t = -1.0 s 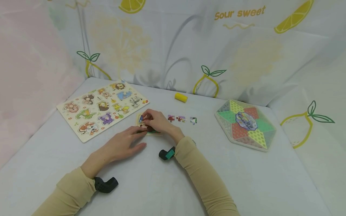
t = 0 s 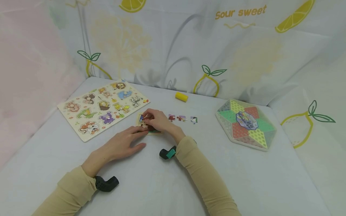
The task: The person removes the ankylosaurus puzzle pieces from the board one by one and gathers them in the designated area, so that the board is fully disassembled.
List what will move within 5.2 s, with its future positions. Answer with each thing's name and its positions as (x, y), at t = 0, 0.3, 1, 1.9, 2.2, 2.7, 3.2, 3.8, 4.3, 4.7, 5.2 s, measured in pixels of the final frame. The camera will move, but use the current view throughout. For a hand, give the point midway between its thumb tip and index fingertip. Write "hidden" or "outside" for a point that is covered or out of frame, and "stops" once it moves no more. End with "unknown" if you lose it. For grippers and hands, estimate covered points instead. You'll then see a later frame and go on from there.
blue and brown jigsaw edge piece: (142, 119) (153, 118) (173, 122) (171, 124) stops
right hand: (140, 118) (152, 117) (173, 121) (171, 123) stops

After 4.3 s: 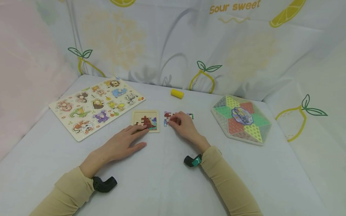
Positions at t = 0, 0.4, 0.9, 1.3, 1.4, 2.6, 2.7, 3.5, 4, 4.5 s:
right hand: (166, 122) (166, 122) (166, 122) (166, 123) (166, 123) (143, 118) stops

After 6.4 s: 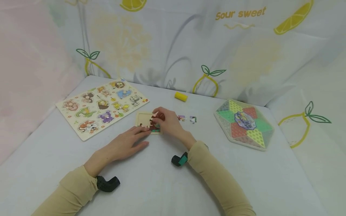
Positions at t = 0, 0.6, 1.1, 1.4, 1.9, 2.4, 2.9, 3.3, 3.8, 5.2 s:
dark red-brown jigsaw piece: (159, 116) (181, 125) stops
right hand: (150, 117) (179, 122) (181, 122) (181, 122) (181, 122) (181, 123) stops

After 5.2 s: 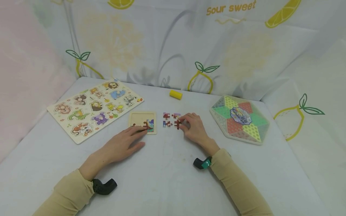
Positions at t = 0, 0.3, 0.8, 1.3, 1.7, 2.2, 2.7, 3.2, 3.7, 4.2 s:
right hand: (177, 123) (177, 123) (177, 123) (177, 123) (177, 123) (177, 121) (150, 118) (146, 123) stops

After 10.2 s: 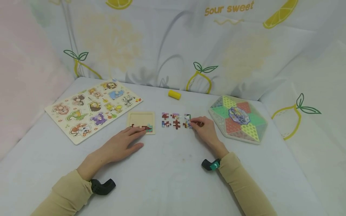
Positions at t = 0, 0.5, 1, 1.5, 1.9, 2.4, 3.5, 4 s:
right hand: (187, 122) (188, 123) (187, 123) (187, 123) (187, 123) (181, 121) (132, 123) (129, 127)

